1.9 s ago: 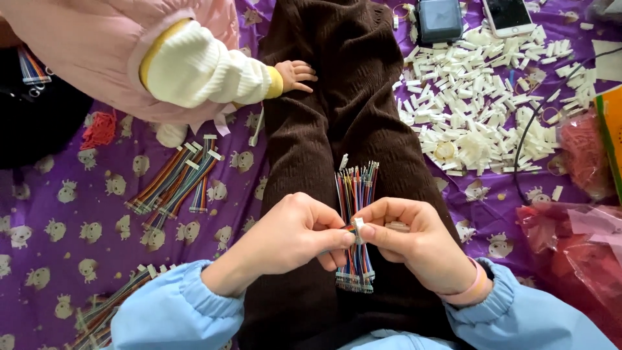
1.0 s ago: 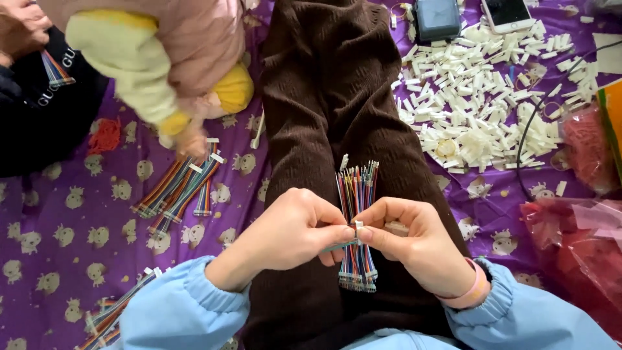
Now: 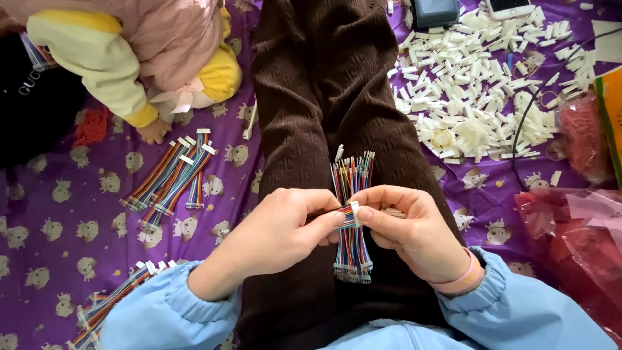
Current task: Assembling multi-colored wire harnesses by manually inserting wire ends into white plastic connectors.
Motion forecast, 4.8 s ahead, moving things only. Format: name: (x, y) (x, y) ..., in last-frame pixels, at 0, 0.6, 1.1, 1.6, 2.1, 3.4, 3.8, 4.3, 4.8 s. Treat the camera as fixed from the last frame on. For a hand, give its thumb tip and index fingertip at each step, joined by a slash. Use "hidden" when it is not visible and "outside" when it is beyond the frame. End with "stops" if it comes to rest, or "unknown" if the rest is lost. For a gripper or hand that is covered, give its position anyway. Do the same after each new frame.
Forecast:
rainbow ribbon cable: hidden hidden hidden (370, 212) (389, 199) (351, 165) (346, 186) (358, 243) (357, 217)
left hand: (337, 223)/(338, 230) (327, 213)/(330, 225) (311, 195)/(316, 200) (357, 249)/(355, 263) (350, 203)/(365, 185) (343, 134)/(355, 135) (329, 142)/(348, 141) (384, 213)/(393, 214) (380, 205)/(389, 198)
right hand: (366, 215)/(352, 206) (358, 211)/(345, 205) (373, 248)/(375, 254) (379, 252)/(394, 267) (413, 250)/(407, 250) (385, 226)/(375, 229) (375, 248)/(364, 249) (394, 182)/(377, 195) (394, 184)/(382, 189)

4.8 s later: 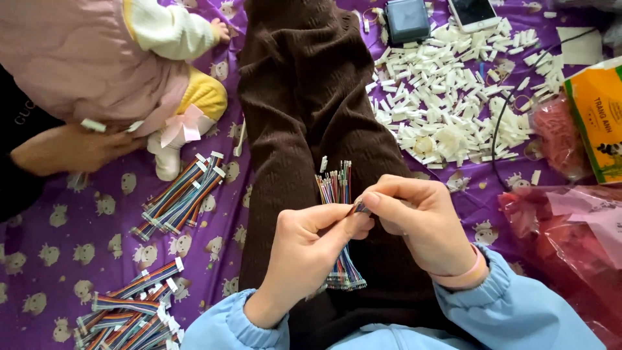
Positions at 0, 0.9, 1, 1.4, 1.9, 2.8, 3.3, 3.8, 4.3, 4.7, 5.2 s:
rainbow ribbon cable: (342, 233) (337, 266) (333, 266) (323, 261) (323, 253) (335, 243) (317, 260) (317, 265) (316, 266) (320, 269) (325, 260)
small white plastic connector: hidden hidden hidden hidden hidden hidden (370, 213) (358, 222) (352, 214) (346, 235) (349, 233)
left hand: (362, 221)/(370, 214) (361, 228)/(373, 225) (359, 228)/(370, 223) (354, 222)/(365, 223) (352, 219)/(361, 212) (356, 217)/(364, 220) (346, 239)/(355, 243) (344, 244)/(353, 249) (345, 244)/(356, 245) (350, 257)/(357, 265) (354, 260)/(358, 271)
right hand: (374, 199)/(363, 205) (379, 195)/(368, 221) (366, 204)/(348, 215) (365, 203)/(348, 211) (376, 205)/(362, 205) (373, 195)/(355, 202) (373, 216)/(357, 199) (375, 227)/(348, 196) (367, 215)/(353, 218) (359, 242)/(346, 244) (357, 241)/(345, 234)

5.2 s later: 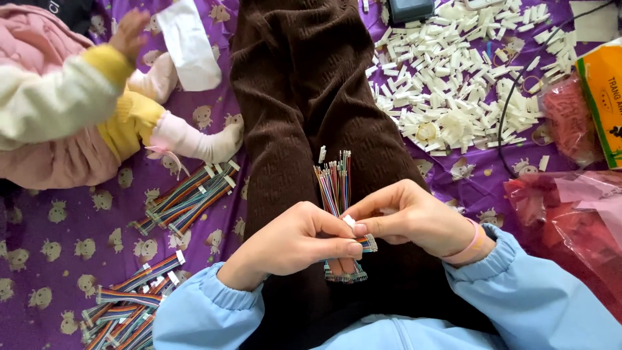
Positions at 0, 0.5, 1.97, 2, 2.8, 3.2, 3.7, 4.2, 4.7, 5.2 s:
rainbow ribbon cable: (326, 249) (310, 251) (329, 235) (329, 235) (332, 235) (326, 221) (328, 222) (331, 226) (321, 238) (327, 235)
handful of white connectors: hidden hidden (393, 208) (392, 208) (387, 220) (391, 213) stops
left hand: (354, 248)/(359, 259) (342, 238)/(349, 245) (342, 229)/(346, 237) (342, 228)/(346, 237) (341, 236)/(342, 249) (335, 226)/(335, 238) (338, 228)/(335, 241) (335, 220)/(340, 225) (333, 216)/(338, 227) (335, 213)/(349, 223)
right hand: (358, 230)/(346, 222) (370, 226)/(354, 218) (359, 220)/(354, 212) (359, 219)/(354, 212) (347, 233)/(342, 230) (356, 217)/(352, 215) (359, 216)/(354, 210) stops

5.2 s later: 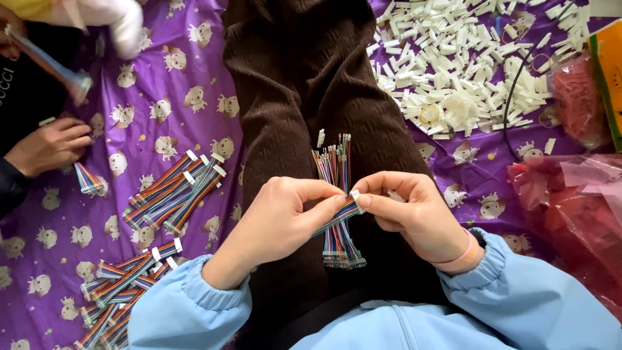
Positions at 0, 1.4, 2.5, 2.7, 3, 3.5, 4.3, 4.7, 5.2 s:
rainbow ribbon cable: (323, 226) (184, 168) stops
small white plastic connector: (357, 200) (204, 135) stops
rainbow ribbon cable: hidden (369, 187) (341, 157) (321, 176) (339, 224) (337, 230) (338, 235) (336, 235) (332, 233)
left hand: (332, 201)/(347, 211) (342, 250)/(359, 226) (350, 177)/(368, 174) (288, 124)/(309, 124) (356, 180)/(370, 187) (364, 200)/(375, 194) (367, 205)/(377, 201) (362, 203)/(373, 200) (359, 201)/(370, 194)
right hand: (362, 203)/(357, 199) (406, 245)/(408, 259) (371, 233)/(368, 238) (360, 242)/(351, 245) (393, 174)/(366, 178) (378, 174)/(361, 184) (375, 172)/(368, 187) (380, 164)/(362, 188) (378, 167)/(374, 193)

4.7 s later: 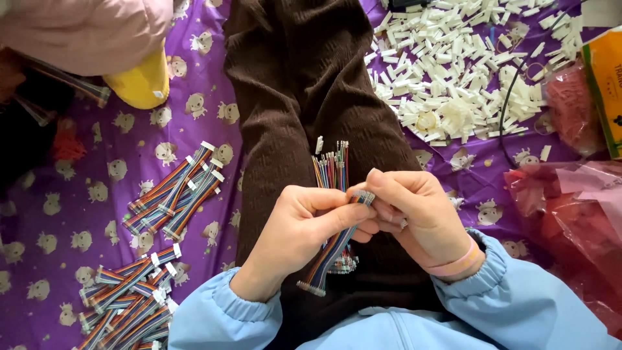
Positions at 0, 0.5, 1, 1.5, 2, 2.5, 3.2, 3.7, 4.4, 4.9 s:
rainbow ribbon cable: (335, 245) (331, 243) (329, 216) (312, 244) (301, 239) (297, 237) (313, 242) (304, 246) (309, 242) (326, 223)
small white plastic connector: hidden hidden hidden (366, 204) (336, 191) (331, 196) (359, 208) (357, 215) (357, 214) (355, 210)
handful of white connectors: hidden hidden (391, 199) (372, 191) hidden hidden hidden hidden hidden (391, 205)
left hand: (361, 214)/(371, 211) (358, 212)/(368, 205) (347, 201)/(358, 193) (339, 219)/(350, 225) (324, 212)/(336, 215) (322, 207)/(334, 208) (345, 220)/(358, 219) (337, 229)/(346, 234) (337, 227)/(344, 238) (341, 223)/(346, 236)
right hand: (379, 175)/(361, 199) (377, 178)/(372, 204) (387, 166)/(363, 153) (378, 209)/(348, 164) (377, 191)/(356, 188) (348, 201)/(342, 199) (361, 208)/(352, 210) (368, 214)/(358, 213) (365, 214)/(355, 208) (363, 213)/(358, 205)

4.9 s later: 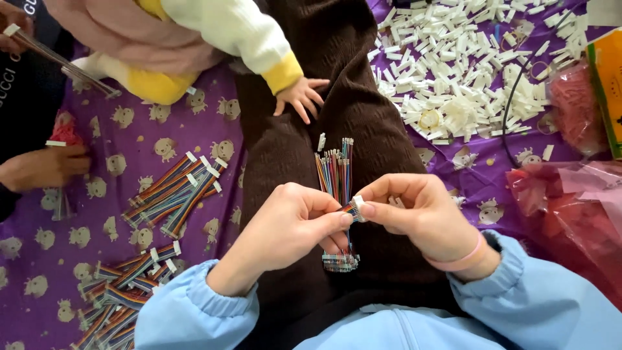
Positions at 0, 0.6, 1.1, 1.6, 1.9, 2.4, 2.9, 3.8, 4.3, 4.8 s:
rainbow ribbon cable: (330, 220) (328, 224) (328, 213) (321, 212) (235, 207) hidden hidden hidden hidden hidden
small white plastic connector: (359, 207) (355, 215) (356, 209) (348, 206) (274, 182) hidden hidden hidden hidden hidden
rainbow ribbon cable: hidden hidden hidden hidden hidden hidden hidden hidden (369, 201) (377, 182)
left hand: (346, 219)/(350, 233) (342, 223)/(341, 240) (341, 215)/(345, 231) (337, 212)/(335, 226) (261, 191)/(265, 191) (291, 237)/(302, 228) (344, 214)/(343, 165) (339, 215)/(337, 224) (369, 222)/(377, 227) (372, 223)/(389, 215)
right hand: (367, 210)/(362, 203) (361, 218)/(355, 217) (359, 208)/(354, 207) (353, 206)/(346, 203) (349, 230)/(351, 238) (350, 222)/(356, 210) (387, 221)/(385, 241) (361, 230)/(361, 237) (382, 221)/(373, 238) (377, 241)/(374, 251)

